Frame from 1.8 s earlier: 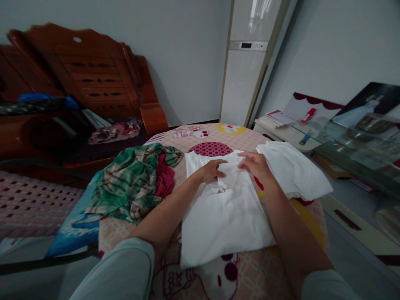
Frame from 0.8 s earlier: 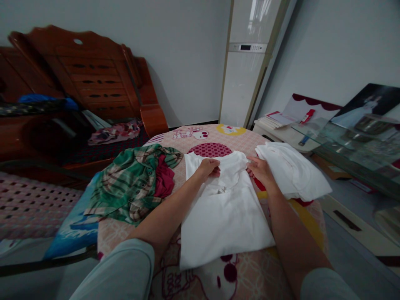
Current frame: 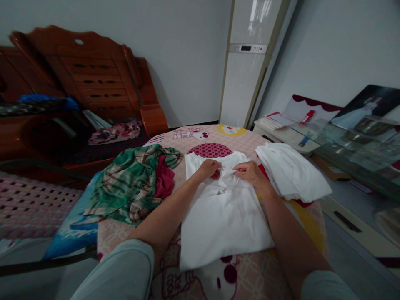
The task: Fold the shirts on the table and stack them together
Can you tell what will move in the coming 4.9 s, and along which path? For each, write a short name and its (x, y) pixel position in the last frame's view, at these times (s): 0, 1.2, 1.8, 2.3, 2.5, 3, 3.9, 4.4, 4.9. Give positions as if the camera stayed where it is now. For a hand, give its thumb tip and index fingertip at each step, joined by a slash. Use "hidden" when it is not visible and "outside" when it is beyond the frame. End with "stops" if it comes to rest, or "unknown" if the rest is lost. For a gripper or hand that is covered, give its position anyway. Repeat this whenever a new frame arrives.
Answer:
left hand: (220, 164)/(222, 169) (231, 173)/(222, 177) (213, 162)/(212, 155) (208, 168)/(211, 162) (208, 168)/(211, 163) (206, 167)/(210, 160) (207, 164)/(210, 158) (205, 163)/(207, 158) (206, 166)/(210, 162)
right hand: (236, 174)/(232, 173) (238, 173)/(232, 171) (253, 162)/(248, 156) (243, 155)/(237, 151) (239, 156)/(235, 155) (239, 153)/(238, 153) (241, 154)/(241, 155) (232, 160)/(231, 162) (221, 185)/(222, 187)

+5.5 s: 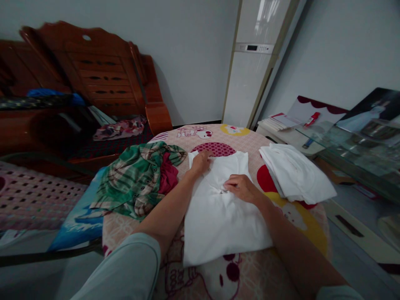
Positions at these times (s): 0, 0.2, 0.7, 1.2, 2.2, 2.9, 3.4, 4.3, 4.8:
white T-shirt: (225, 208) (225, 207) (225, 206) (227, 201) (222, 185) stops
left hand: (208, 160)/(213, 156) (210, 153)/(211, 154) (212, 202)/(211, 195) (212, 187)/(213, 186) (215, 168)/(218, 162) (192, 176)/(190, 170) (196, 180)/(192, 182) (192, 180)/(190, 179) (199, 158)/(196, 156)
right hand: (226, 185)/(227, 191) (236, 182)/(237, 185) (239, 196)/(240, 194) (252, 186)/(248, 188) (231, 168)/(227, 162) (254, 176)/(253, 178) (250, 178)/(253, 181) (252, 184)/(255, 187) unknown

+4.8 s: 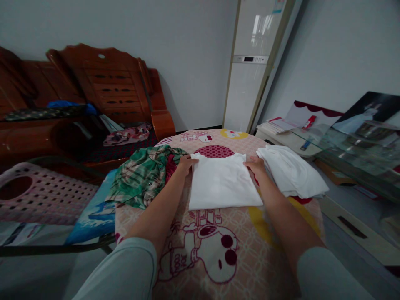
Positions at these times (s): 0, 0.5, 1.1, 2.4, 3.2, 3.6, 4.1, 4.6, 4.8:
white T-shirt: (223, 182) (223, 184) (225, 189) (228, 191) (227, 191) (227, 193) (223, 192) stops

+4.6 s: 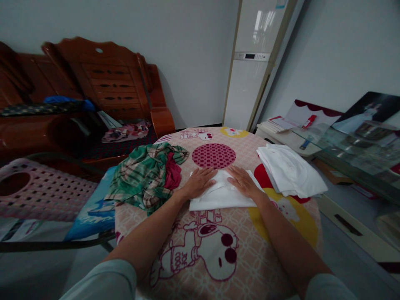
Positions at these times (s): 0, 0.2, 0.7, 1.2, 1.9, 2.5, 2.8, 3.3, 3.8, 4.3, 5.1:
white T-shirt: (223, 190) (223, 189) (223, 189) (223, 183) (226, 179) (280, 151) (299, 152) (290, 162) stops
green plaid shirt: (143, 175) (143, 175) (143, 175) (143, 175) (143, 175) (143, 175) (143, 175) (143, 175) (143, 175) (136, 176) (179, 179)
left hand: (214, 180)/(216, 171) (204, 170)/(207, 169) (201, 175)/(196, 172) (204, 172)/(199, 166) (200, 174)/(198, 172) (251, 133)/(251, 130) (277, 134)/(278, 130) (260, 163)/(264, 156) (208, 171)/(211, 165) (160, 162)/(159, 154) (225, 173)/(228, 170)
right hand: (230, 177)/(226, 169) (246, 168)/(240, 165) (244, 174)/(245, 172) (247, 169)/(250, 169) (250, 172)/(249, 170) (300, 161)/(296, 157) (318, 167)/(315, 161) (303, 164)/(304, 163) (241, 174)/(238, 175) (237, 170)/(235, 172) (225, 176)/(222, 174)

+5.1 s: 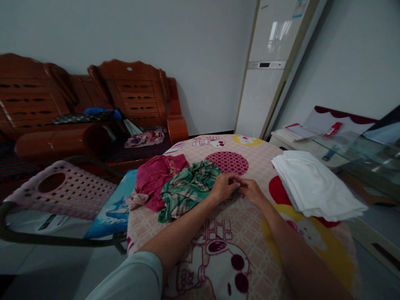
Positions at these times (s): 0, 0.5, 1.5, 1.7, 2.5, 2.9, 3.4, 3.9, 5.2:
green plaid shirt: (191, 188) (234, 183) (231, 180) (230, 180) stops
left hand: (238, 184)/(241, 180) (211, 174)/(210, 166) (243, 186)/(241, 184) (244, 187)/(241, 188) (243, 183)/(238, 185) (242, 182)/(237, 185) (241, 181)/(238, 184) (242, 183)/(240, 180) (242, 185)/(238, 184)

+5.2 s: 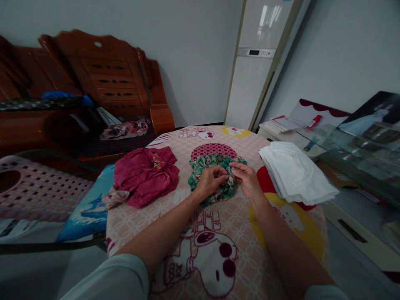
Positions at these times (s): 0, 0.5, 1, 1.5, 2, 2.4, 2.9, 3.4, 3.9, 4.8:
green plaid shirt: (215, 175) (215, 175) (215, 175) (221, 176) (220, 176) (217, 174) (215, 171) (223, 171) (223, 170) (230, 169)
left hand: (229, 176)/(226, 176) (229, 175)/(228, 174) (225, 173)/(225, 172) (209, 178)/(212, 173) (202, 161)/(200, 162) (199, 157)/(195, 160) (197, 157)/(193, 159) (203, 160)/(200, 153) (206, 172)/(205, 165) (211, 180)/(210, 168)
right hand: (231, 171)/(230, 165) (231, 175)/(230, 165) (231, 175)/(230, 165) (251, 166)/(252, 162) (250, 166)/(251, 162) (222, 181)/(225, 180) (239, 169)/(237, 172) (249, 162)/(252, 155) (237, 176)/(231, 170) (258, 168)/(256, 164)

